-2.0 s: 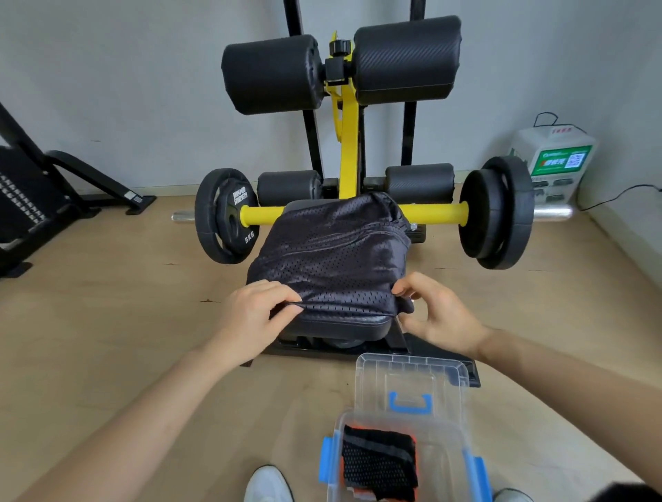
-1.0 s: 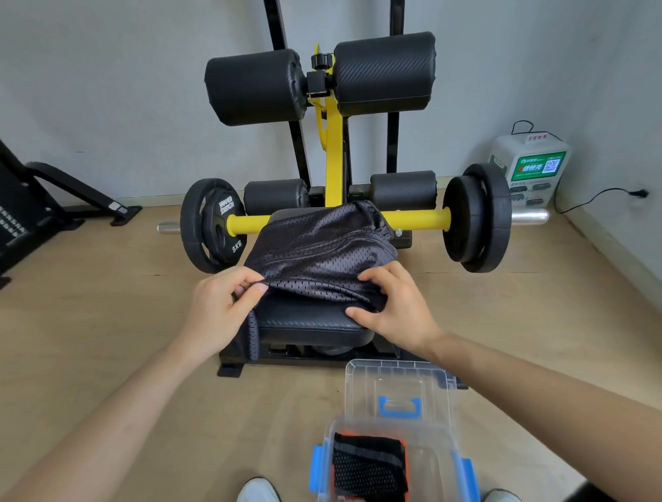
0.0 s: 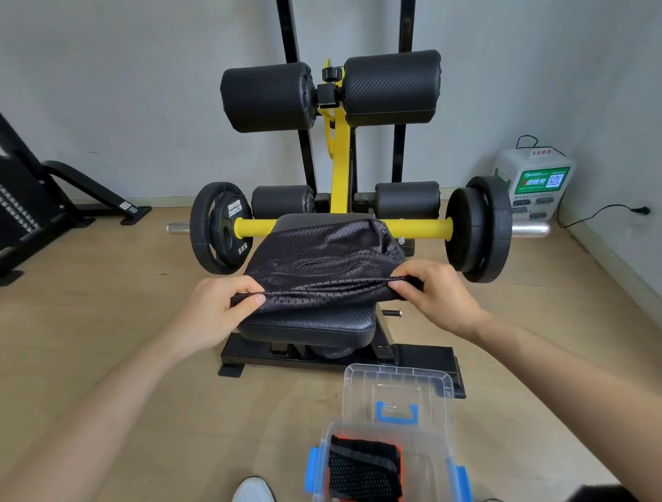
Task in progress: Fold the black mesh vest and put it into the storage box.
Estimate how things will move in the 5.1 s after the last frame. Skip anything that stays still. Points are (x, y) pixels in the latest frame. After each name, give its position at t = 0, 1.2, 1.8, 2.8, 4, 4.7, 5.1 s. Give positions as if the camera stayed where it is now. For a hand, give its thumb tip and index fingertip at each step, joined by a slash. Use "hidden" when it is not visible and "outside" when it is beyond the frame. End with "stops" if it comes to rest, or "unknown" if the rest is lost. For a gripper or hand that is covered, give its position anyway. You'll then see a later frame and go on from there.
black mesh vest: (325, 263) (324, 258) (331, 255) (332, 257) (336, 258) (346, 255) (325, 262)
left hand: (260, 297)/(265, 302) (297, 295)/(296, 281) (263, 279)/(269, 276) (333, 294)/(339, 280) (335, 293)/(339, 282) (358, 292)/(358, 262) (318, 277)/(313, 263)
right hand: (393, 282)/(390, 285) (390, 288)/(386, 268) (422, 270)/(421, 272) (410, 285)/(416, 287) (421, 282)/(405, 283) (462, 237)/(458, 226) (366, 221)/(365, 209)

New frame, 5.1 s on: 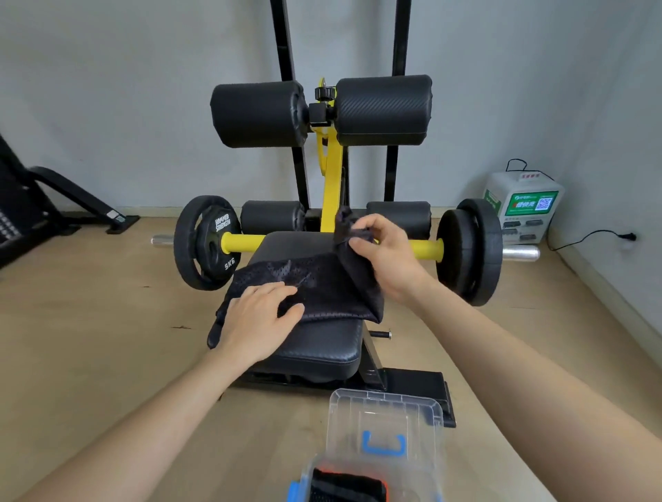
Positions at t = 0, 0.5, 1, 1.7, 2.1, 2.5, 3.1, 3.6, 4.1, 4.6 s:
black mesh vest: (308, 287) (309, 289) (318, 283) (279, 288) (278, 290) (288, 288) (318, 291) (313, 290) (268, 309) (281, 312)
left hand: (300, 302)/(297, 286) (325, 322)/(310, 273) (315, 298)/(315, 266) (258, 316)/(240, 274) (249, 323)/(234, 292) (277, 302)/(277, 282) (306, 310)/(308, 295) (304, 332)/(298, 289) (245, 307)/(248, 282) (262, 308)/(273, 299)
right hand: (351, 245)/(351, 233) (361, 293)/(369, 280) (356, 291)/(366, 266) (314, 309)/(320, 279) (317, 313)/(319, 280) (322, 300)/(324, 280) (352, 291)/(364, 290) (353, 277)/(353, 275) (292, 321)/(279, 305) (312, 319)/(306, 305)

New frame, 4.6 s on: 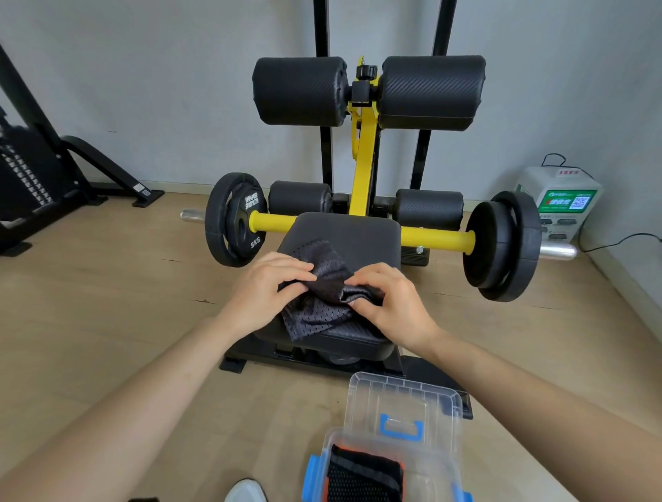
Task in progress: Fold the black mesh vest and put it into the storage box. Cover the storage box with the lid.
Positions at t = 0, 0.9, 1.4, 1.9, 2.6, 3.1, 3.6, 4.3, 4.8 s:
black mesh vest: (322, 290) (298, 294) (335, 296) (333, 302) (388, 448) (380, 495) (375, 486) (376, 487) (375, 493)
left hand: (303, 285)/(314, 276) (276, 320)/(283, 304) (316, 298)/(316, 288) (316, 293)/(316, 256) (363, 445)/(370, 374) (354, 501)/(355, 448) outside/(379, 483) outside/(379, 485) (371, 476)/(364, 436)
right hand: (353, 299)/(347, 284) (316, 314)/(321, 315) (367, 292)/(358, 291) (349, 319)/(354, 296) (417, 473)/(406, 421) outside/(392, 471) outside/(384, 499) (436, 416)/(435, 411) (428, 394)/(433, 382)

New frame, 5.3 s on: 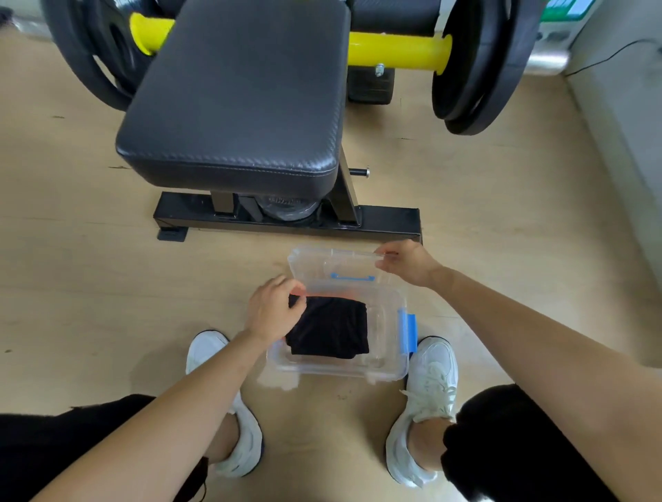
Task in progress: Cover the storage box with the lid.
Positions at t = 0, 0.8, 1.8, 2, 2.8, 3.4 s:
black mesh vest: (328, 326) (328, 326) (328, 326) (328, 326) (328, 326) (331, 285)
clear lid with blue handle: (346, 271) (339, 321) (340, 322) (339, 324) (339, 310) (341, 277)
clear storage box with blue latches: (338, 332) (338, 332) (338, 332) (338, 332) (338, 320) (341, 287)
left hand: (302, 297)/(303, 290) (318, 369)/(313, 358) (286, 328)/(261, 305) (285, 329)/(277, 319) (282, 316)/(272, 294) (300, 308)/(281, 274)
right hand: (376, 264)/(377, 258) (368, 367)/(366, 357) (392, 338)/(419, 312) (393, 337)/(423, 315) (394, 328)/(411, 302) (387, 319)/(398, 286)

